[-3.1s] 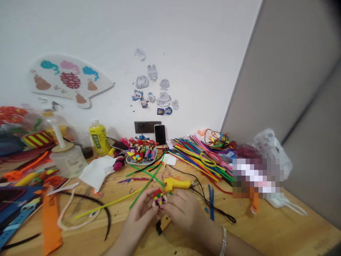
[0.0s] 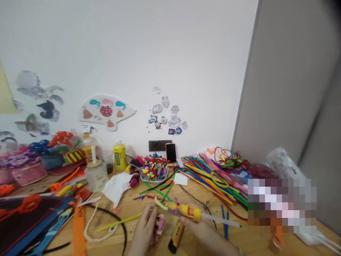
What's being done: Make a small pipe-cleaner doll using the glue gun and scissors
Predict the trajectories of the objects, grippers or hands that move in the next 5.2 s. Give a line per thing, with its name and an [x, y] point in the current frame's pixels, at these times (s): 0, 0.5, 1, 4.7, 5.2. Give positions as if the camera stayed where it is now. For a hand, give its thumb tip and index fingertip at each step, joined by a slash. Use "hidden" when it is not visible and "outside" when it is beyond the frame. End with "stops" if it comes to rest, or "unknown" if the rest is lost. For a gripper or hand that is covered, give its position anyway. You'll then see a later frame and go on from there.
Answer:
small multicolored pipe-cleaner doll: [159, 223] [151, 218] [144, 207] [156, 223] [156, 223]
left hand: [159, 204]/[158, 212] [154, 200]/[154, 204] [145, 195]/[144, 201] [157, 212]/[159, 215] [158, 212]/[160, 217]

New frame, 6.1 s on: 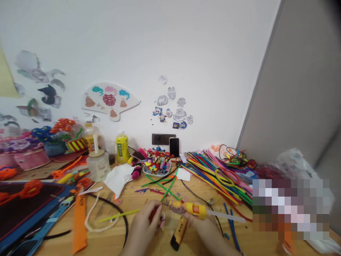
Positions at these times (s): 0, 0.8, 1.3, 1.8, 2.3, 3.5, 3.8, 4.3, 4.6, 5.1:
small multicolored pipe-cleaner doll: [159, 218] [159, 218] [159, 218] [159, 218] [160, 219] [166, 236] stops
yellow hot glue gun: [192, 209] [192, 209] [192, 209] [192, 210] [190, 209] [199, 208] stops
left hand: [160, 207]/[163, 213] [161, 207]/[163, 212] [161, 206]/[163, 211] [160, 206]/[162, 212] [162, 206]/[163, 211] [170, 214]/[170, 223] [169, 213]/[168, 222] [168, 216]/[169, 225] [168, 211]/[168, 221] [167, 214]/[170, 219]
right hand: [183, 213]/[183, 205] [183, 213]/[183, 206] [183, 214]/[183, 208] [182, 214]/[183, 209] [184, 212]/[187, 213] [167, 254]/[165, 216] [167, 252]/[167, 218] [188, 206]/[188, 215] [174, 233]/[172, 210] [164, 252]/[162, 225]

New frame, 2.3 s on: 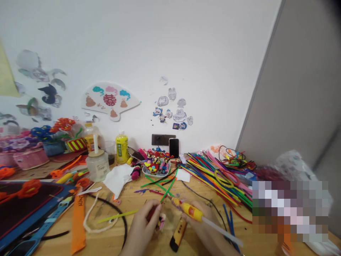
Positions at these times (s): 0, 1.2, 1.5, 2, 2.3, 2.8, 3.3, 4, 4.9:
small multicolored pipe-cleaner doll: [159, 220] [166, 237] [165, 238] [164, 236] [164, 235] [166, 237] [166, 242] [178, 213] [175, 217]
yellow hot glue gun: [189, 210] [199, 208] stops
left hand: [162, 206]/[162, 212] [170, 214]/[169, 223] [168, 213]/[167, 223] [168, 217]/[169, 226] [167, 211]/[167, 222] [166, 214]/[169, 220] [168, 214]/[170, 221] [177, 227]/[178, 237] [172, 224]/[171, 234]
right hand: [183, 213]/[186, 214] [166, 255]/[165, 217] [167, 253]/[167, 219] [187, 207]/[187, 216] [173, 234]/[172, 211] [163, 254]/[161, 226] outside/[160, 233] [174, 225]/[176, 204] [173, 230]/[173, 208]

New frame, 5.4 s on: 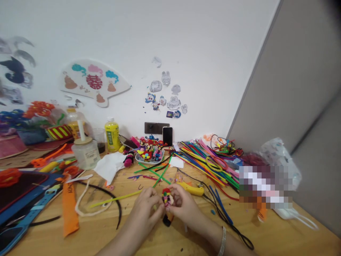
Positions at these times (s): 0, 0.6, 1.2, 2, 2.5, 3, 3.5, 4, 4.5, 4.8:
left hand: [163, 203]/[163, 211] [161, 198]/[161, 209] [167, 198]/[166, 184] [166, 202]/[165, 184] [166, 202]/[165, 185] stops
right hand: [165, 209]/[165, 191] [164, 209]/[165, 191] [167, 207]/[166, 186] [169, 202]/[166, 185] stops

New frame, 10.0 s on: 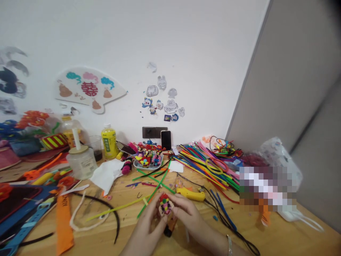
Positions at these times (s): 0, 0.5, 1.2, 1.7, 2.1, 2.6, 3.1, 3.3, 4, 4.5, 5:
right hand: [171, 208]/[165, 195] [170, 211]/[162, 196] [166, 215]/[159, 200] [167, 215]/[160, 199] [167, 216]/[160, 200] [166, 216]/[160, 200] [166, 218]/[159, 202] [165, 218]/[158, 205] stops

